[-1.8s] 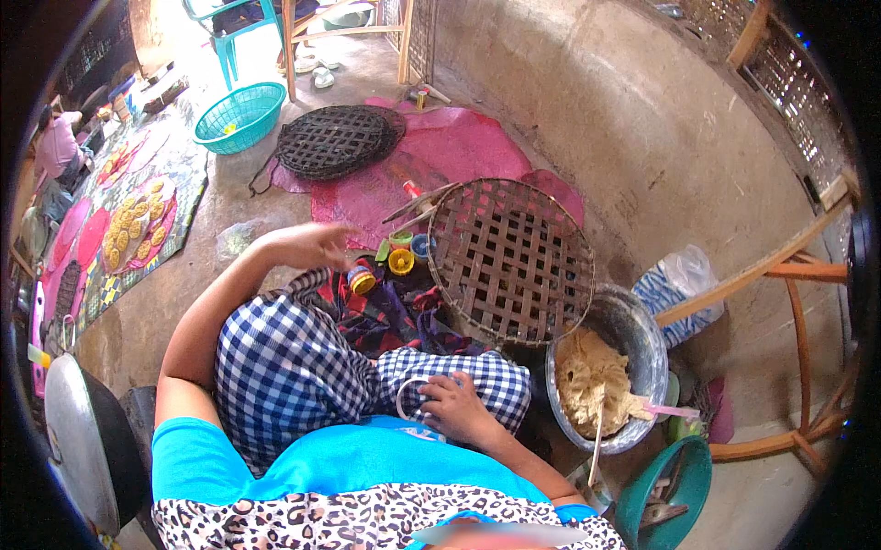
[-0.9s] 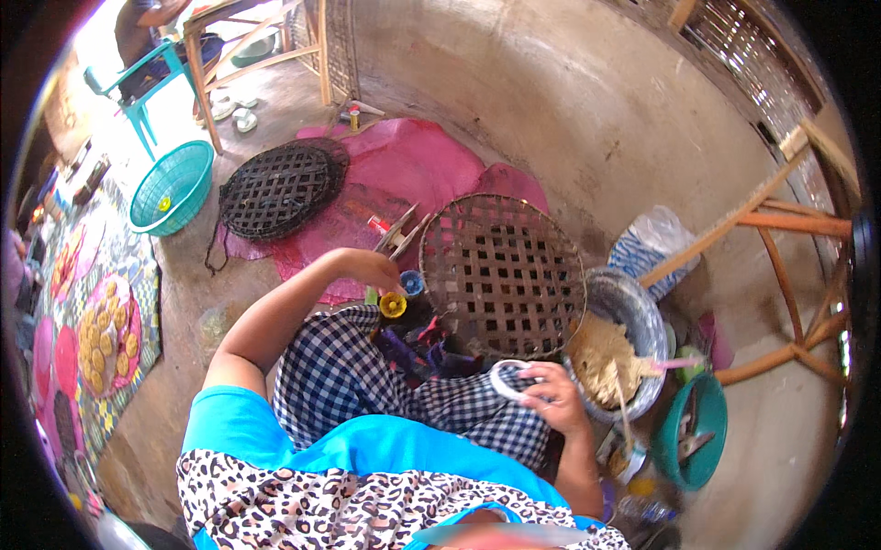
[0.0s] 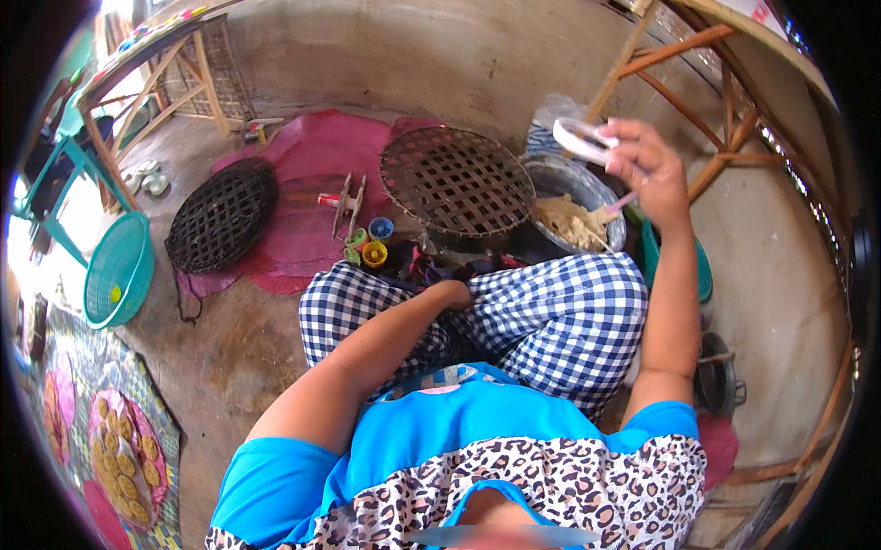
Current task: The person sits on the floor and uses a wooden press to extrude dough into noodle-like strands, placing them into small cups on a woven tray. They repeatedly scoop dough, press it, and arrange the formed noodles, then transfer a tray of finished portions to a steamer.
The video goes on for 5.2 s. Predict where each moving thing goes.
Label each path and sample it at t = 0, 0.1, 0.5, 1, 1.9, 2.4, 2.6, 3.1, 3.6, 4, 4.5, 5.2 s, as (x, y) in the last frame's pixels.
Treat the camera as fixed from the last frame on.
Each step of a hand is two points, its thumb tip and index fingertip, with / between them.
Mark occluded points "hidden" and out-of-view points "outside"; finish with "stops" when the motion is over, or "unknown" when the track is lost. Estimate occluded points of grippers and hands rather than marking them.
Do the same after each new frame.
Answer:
white plastic ring: (585, 140) (604, 118) (609, 116) (490, 200) (489, 210) stops
left hand: (460, 314)/(460, 305) (453, 307)/(449, 299) (459, 315)/(453, 309) (367, 288)/(361, 284) unknown
right hand: (607, 165)/(612, 154) (626, 137)/(630, 132) (615, 122)/(613, 118) (494, 217)/(494, 209) (606, 280)/(611, 279) (649, 255)/(652, 258) (666, 252)/(670, 258) (623, 370)/(611, 381) (640, 345)/(639, 345) (619, 408)/(616, 413) (621, 418)/(618, 424) (604, 428)/(598, 434)

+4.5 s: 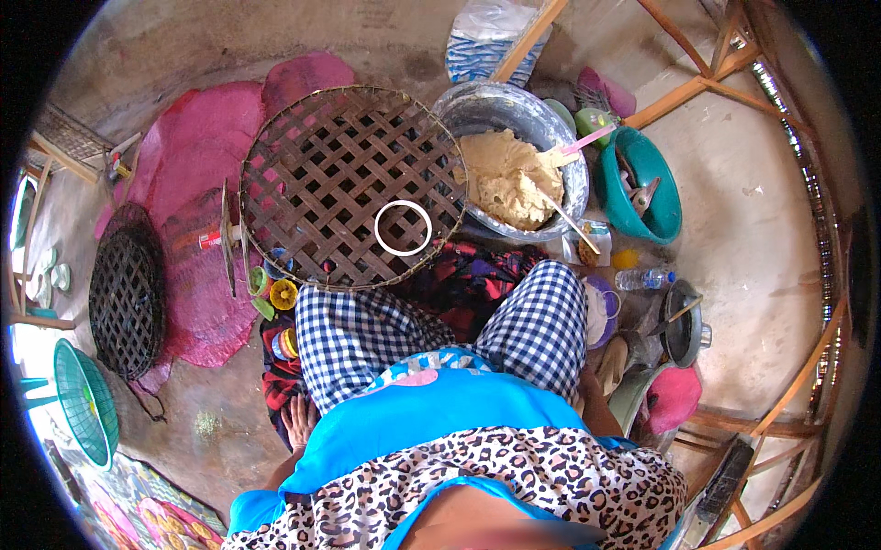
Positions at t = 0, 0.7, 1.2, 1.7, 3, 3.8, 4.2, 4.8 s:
white plastic ring: (402, 228) (402, 228) (402, 228) (402, 228) (402, 228) (402, 228) (419, 281) (467, 283)
round pink mesh mat: (204, 282) (204, 282) (204, 282) (204, 282) (209, 277) (187, 261) (185, 150) (329, 209)
right hand: (585, 370)/(582, 375) (568, 383)/(564, 387) (575, 386)/(569, 391) (504, 229)/(480, 228) (545, 250)/(523, 250) (564, 248)/(566, 238) (440, 311)/(433, 292) (485, 303)/(485, 296)

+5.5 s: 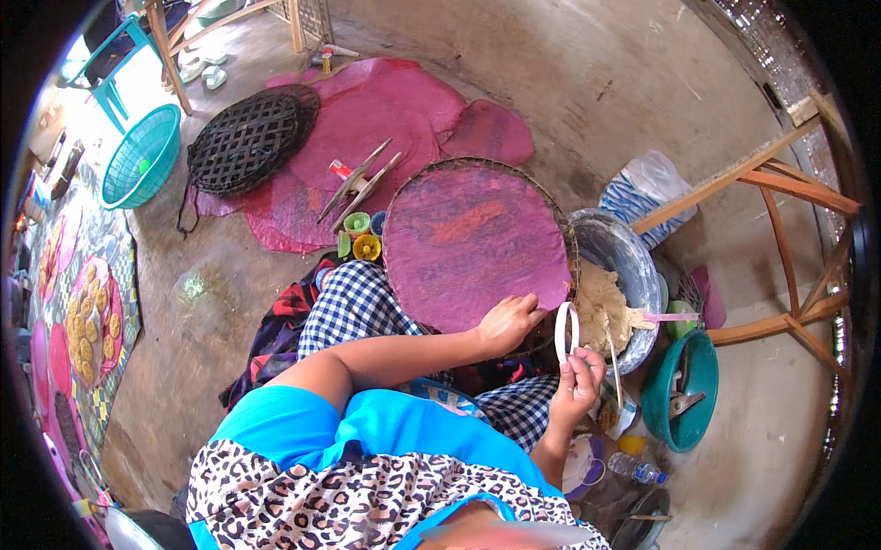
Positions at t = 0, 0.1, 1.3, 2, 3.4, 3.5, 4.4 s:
white plastic ring: (567, 333) (570, 333) (432, 262) stops
wooden press body with red can barrel: (352, 179) (352, 179) (352, 179) (413, 175) (440, 258) (439, 247) (461, 259)
wooden press plunger: (366, 190) (366, 190) (366, 190) (475, 221) (495, 262) (493, 253) (504, 269)
left hand: (528, 327)/(543, 313) (535, 326)/(549, 313) (345, 181)/(352, 169) (388, 213)/(394, 191) (462, 279)/(476, 311) (462, 271)/(475, 302) (479, 295)/(487, 329)
right hand: (562, 363)/(566, 359) (565, 362)/(568, 357) (439, 298)/(438, 290) (508, 209)/(512, 154) (430, 171)/(446, 180) (428, 157)/(446, 169) (450, 163)/(467, 170)

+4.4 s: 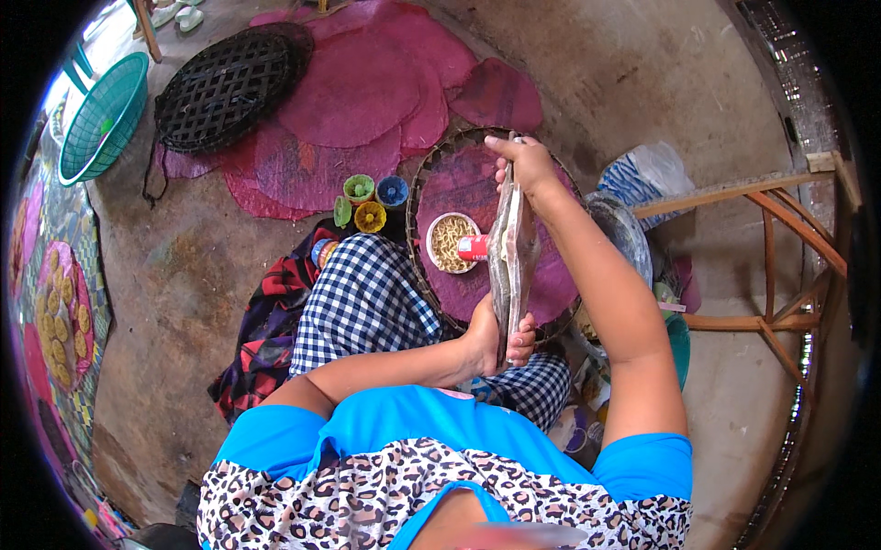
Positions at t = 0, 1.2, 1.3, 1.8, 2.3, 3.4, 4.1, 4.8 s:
white plastic ring: (453, 242) (453, 242) (453, 242) (453, 242) (454, 243) (453, 241) (453, 241) (493, 251)
wooden press body with red can barrel: (496, 247) (322, 206) (320, 205) (322, 207) stops
wooden press plunger: (519, 247) (332, 207) (330, 206) (332, 206) (333, 207) (337, 206) stops
left hand: (508, 285)/(520, 324) (336, 254)/(338, 286) stops
right hand: (489, 136)/(504, 146) (443, 288)/(461, 229) (447, 288)/(468, 229) (455, 286)/(484, 221) (456, 281)/(484, 197) (447, 269)/(453, 255) (455, 293)/(467, 262) (469, 281)/(525, 218)

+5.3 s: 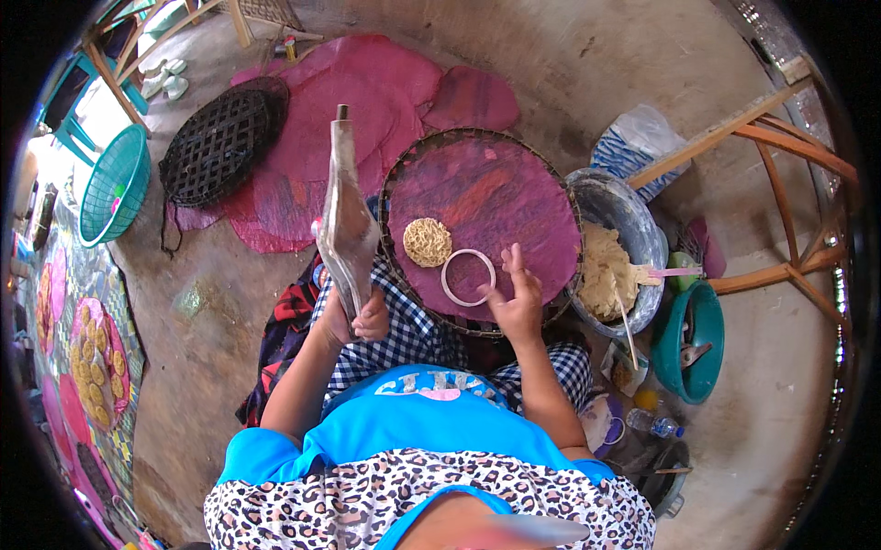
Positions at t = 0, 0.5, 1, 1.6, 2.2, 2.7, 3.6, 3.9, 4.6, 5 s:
white plastic ring: (468, 278) (451, 265) stops
wooden press body with red can barrel: (339, 227) (520, 338) (576, 355) (546, 332) (452, 277) (514, 315) (498, 286) (329, 251) (191, 212) (227, 207)
wooden press plunger: (354, 227) (534, 355) (581, 376) (559, 350) (517, 298) (619, 344) (508, 384) (414, 345) (281, 270) (304, 275)
metal basin of dough: (611, 254) (611, 254) (611, 254) (611, 254) (611, 254) (611, 254) (611, 254) (613, 267) (621, 285) (621, 285)
wooden spatula: (625, 324) (625, 324) (625, 324) (625, 324) (625, 324) (625, 324) (625, 324) (625, 324) (631, 356) (628, 337)
left hand: (350, 269)/(360, 315) (486, 335)/(494, 370) (409, 260)/(385, 247) (520, 342)/(539, 319) (446, 270)/(455, 237) (525, 331)/(516, 298) (504, 313)/(507, 286) (354, 265)/(358, 246) (203, 207)/(210, 185) (260, 213)/(252, 177)
right hand: (481, 288)/(513, 249) (625, 327)/(593, 288) (673, 364)/(650, 331) (623, 309)/(600, 278) (521, 380)/(561, 329) (593, 393)/(586, 381) (609, 319)/(609, 316) (598, 330)/(604, 328) (598, 390)/(598, 389) (620, 355)/(627, 351)

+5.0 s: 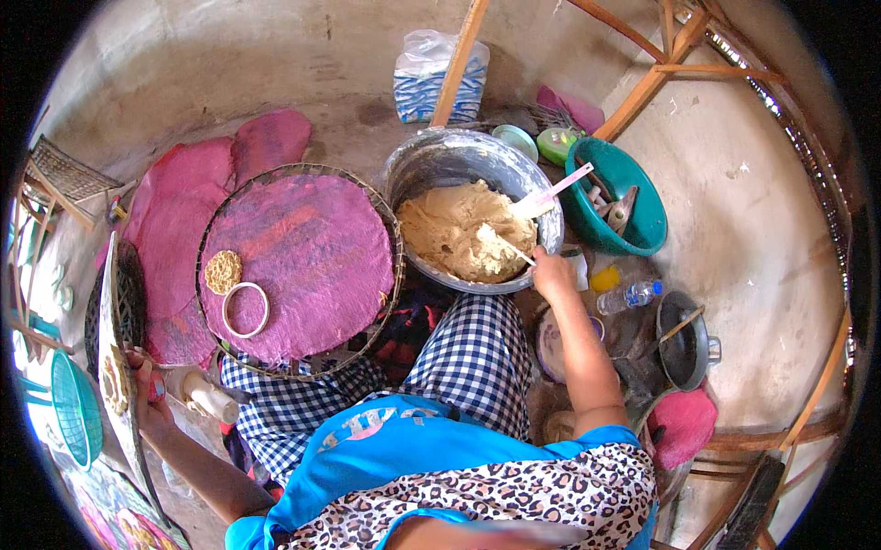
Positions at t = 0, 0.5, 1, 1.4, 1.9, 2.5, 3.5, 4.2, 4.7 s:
wooden press body with red can barrel: (118, 378) (130, 383) (127, 387) (137, 373) (267, 316) (270, 314) (251, 303) (247, 307) (237, 295)
wooden spatula: (512, 249) (527, 197) (498, 196) (486, 211) (388, 250) (286, 306) (298, 284) (282, 299) (296, 259)
left hand: (138, 368)/(120, 346) (152, 368)/(126, 350) (152, 375)/(128, 355) (162, 362)/(139, 340) (269, 312)/(254, 274) (278, 315)/(263, 284) (255, 295)/(236, 269) (235, 290)/(228, 267) (209, 265)/(209, 246)
right hand: (530, 266)/(536, 257) (545, 206)/(547, 203) (503, 201)/(504, 198) (496, 215)/(491, 211) (439, 267)/(424, 280) (313, 314)/(305, 297) (339, 298)/(329, 275) (333, 310)/(315, 289) (319, 288)/(320, 259)

